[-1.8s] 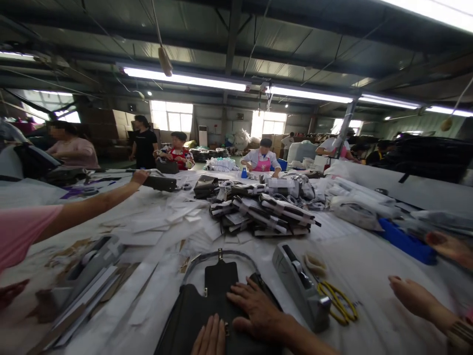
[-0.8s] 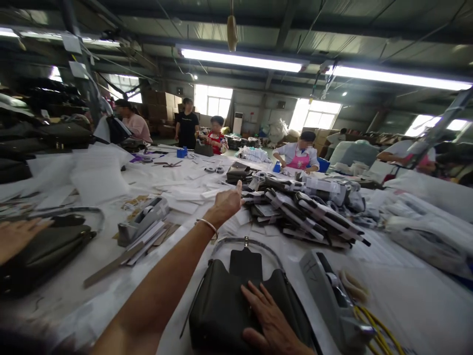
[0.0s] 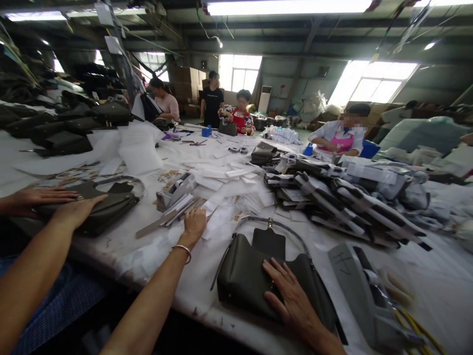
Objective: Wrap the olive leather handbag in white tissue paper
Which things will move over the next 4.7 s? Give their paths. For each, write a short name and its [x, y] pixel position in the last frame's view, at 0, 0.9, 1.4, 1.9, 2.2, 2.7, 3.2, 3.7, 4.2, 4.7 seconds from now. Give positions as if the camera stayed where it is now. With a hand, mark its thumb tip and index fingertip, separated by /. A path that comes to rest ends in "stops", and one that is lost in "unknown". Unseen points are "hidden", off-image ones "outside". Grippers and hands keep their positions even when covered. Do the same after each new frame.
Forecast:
white tissue paper sheet: hidden hidden hidden [241, 191] [236, 170] [260, 232] [256, 266] [281, 265] [279, 259] [286, 253]
left hand: [206, 217]/[206, 215] [264, 260]/[265, 246] [241, 197]/[241, 194] [238, 187]/[235, 187] [231, 171]/[230, 174] [270, 277]/[272, 278] [288, 270]/[290, 271] [271, 264]/[276, 263] [268, 277]/[274, 277] [276, 324]/[279, 286]

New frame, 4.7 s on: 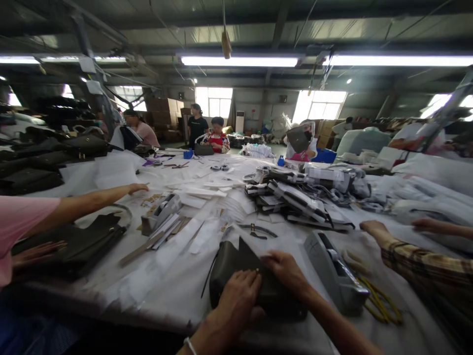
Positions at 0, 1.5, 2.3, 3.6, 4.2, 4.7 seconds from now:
olive leather handbag: [255, 279] [247, 264] [250, 269] [254, 270] stops
white tissue paper sheet: [265, 247] [246, 259] [250, 260] [252, 264] [254, 265] [254, 261]
left hand: [265, 314]/[263, 278] [232, 276]/[231, 260] [103, 232]/[123, 214] [244, 294]/[252, 285] [247, 298]/[255, 296] [250, 279]/[255, 275]
right hand: [263, 256]/[261, 263] [261, 281]/[259, 285] [260, 283]/[254, 282] [260, 289]/[251, 283] [250, 305]/[249, 285] [260, 276]/[252, 277]

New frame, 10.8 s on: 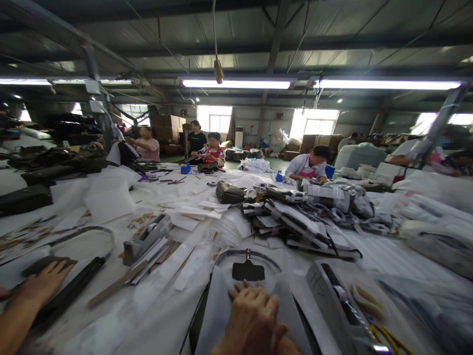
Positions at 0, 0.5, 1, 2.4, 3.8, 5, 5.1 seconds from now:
olive leather handbag: [248, 314] [247, 306] [243, 297] [250, 315] [247, 323] [247, 328] [246, 327]
white tissue paper sheet: [248, 308] [248, 302] [247, 296] [255, 336] [254, 339] [250, 328] [250, 327]
left hand: [272, 329]/[267, 310] [250, 301]/[254, 291] [245, 299]/[249, 287] [244, 288]/[242, 292] [229, 295]/[238, 290] outside/[260, 348] outside/[259, 349]

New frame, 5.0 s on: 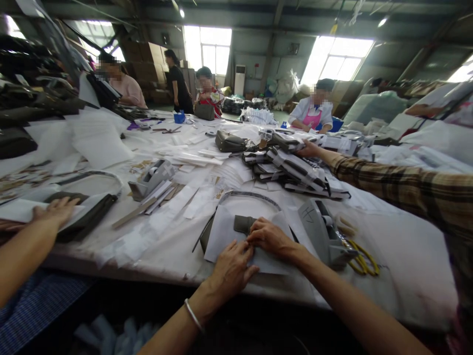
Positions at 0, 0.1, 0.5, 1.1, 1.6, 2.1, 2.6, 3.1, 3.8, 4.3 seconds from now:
left hand: [256, 267]/[256, 252] [254, 268]/[256, 252] [256, 272]/[254, 251] [247, 260]/[255, 246] [240, 247]/[247, 236] [226, 244]/[234, 235] [247, 253]/[254, 235] [248, 264]/[253, 241] unknown
right hand: [250, 242]/[246, 244] [250, 242]/[247, 246] [248, 241]/[250, 248] [254, 255]/[246, 232] [272, 244]/[249, 231] [270, 246]/[248, 238] [269, 249]/[250, 238] [266, 249]/[250, 239] unknown

